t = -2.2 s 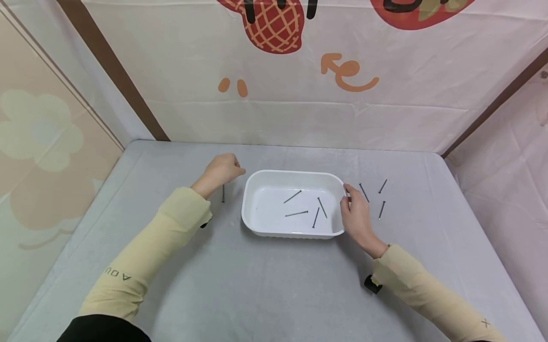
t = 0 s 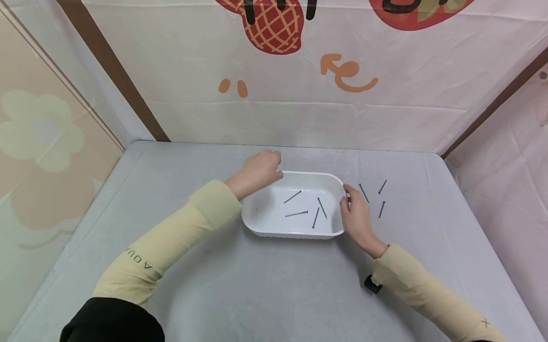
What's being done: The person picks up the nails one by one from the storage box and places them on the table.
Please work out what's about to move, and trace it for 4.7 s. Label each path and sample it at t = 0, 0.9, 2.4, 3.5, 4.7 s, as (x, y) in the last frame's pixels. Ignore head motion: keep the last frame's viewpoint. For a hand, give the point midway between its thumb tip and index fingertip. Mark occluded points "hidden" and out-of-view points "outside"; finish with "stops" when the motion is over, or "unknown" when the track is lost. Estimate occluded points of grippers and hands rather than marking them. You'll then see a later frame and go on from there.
left hand: (268, 170) (282, 172) (292, 186) (288, 190) (292, 194)

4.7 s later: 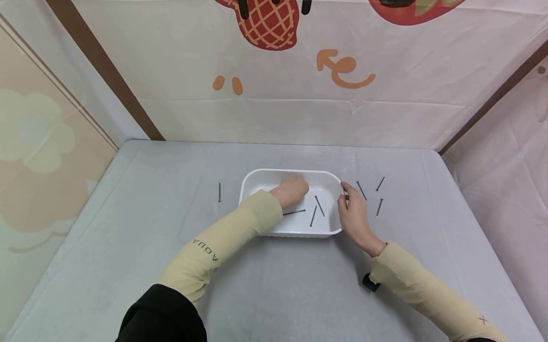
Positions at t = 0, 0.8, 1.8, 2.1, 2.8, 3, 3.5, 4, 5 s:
dark metal nail: hidden hidden hidden hidden hidden hidden (286, 184) (281, 182) (264, 177)
left hand: (289, 192) (286, 191) (284, 189) (283, 188) (279, 189) (278, 187) (270, 184) (267, 183) (251, 179)

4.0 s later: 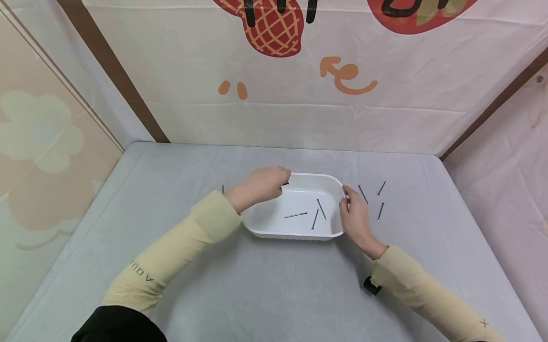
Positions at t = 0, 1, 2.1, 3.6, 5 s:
dark metal nail: (284, 184) (268, 179) (250, 174) (217, 184) (204, 200)
left hand: (270, 186) (255, 181) (239, 176) (208, 180) (194, 196)

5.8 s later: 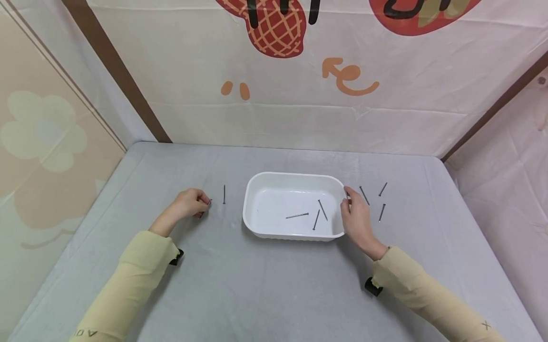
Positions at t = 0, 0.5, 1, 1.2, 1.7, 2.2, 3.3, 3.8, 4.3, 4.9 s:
left hand: (197, 206) (198, 207) (198, 205) (198, 202) (203, 195) (211, 191) (230, 176) (240, 175) (249, 174) (260, 175)

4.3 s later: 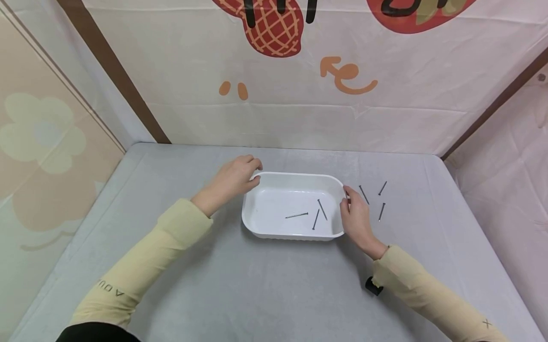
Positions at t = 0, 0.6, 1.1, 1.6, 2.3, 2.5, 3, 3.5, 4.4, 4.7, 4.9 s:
left hand: (248, 174) (259, 175) (267, 177) (275, 179) (285, 184) (287, 187) (292, 191) (296, 198) (299, 204) (295, 207) (294, 209)

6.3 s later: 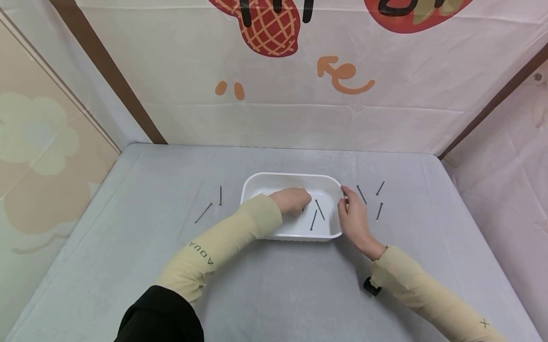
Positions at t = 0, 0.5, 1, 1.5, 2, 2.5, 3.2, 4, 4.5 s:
dark metal nail: (301, 210) (301, 208) (302, 206) (303, 205) (302, 206) (301, 202) (302, 196) (296, 190) (290, 189)
left hand: (287, 208) (285, 206) (287, 206) (288, 205) (287, 206) (288, 203) (286, 196) (280, 192) (275, 191)

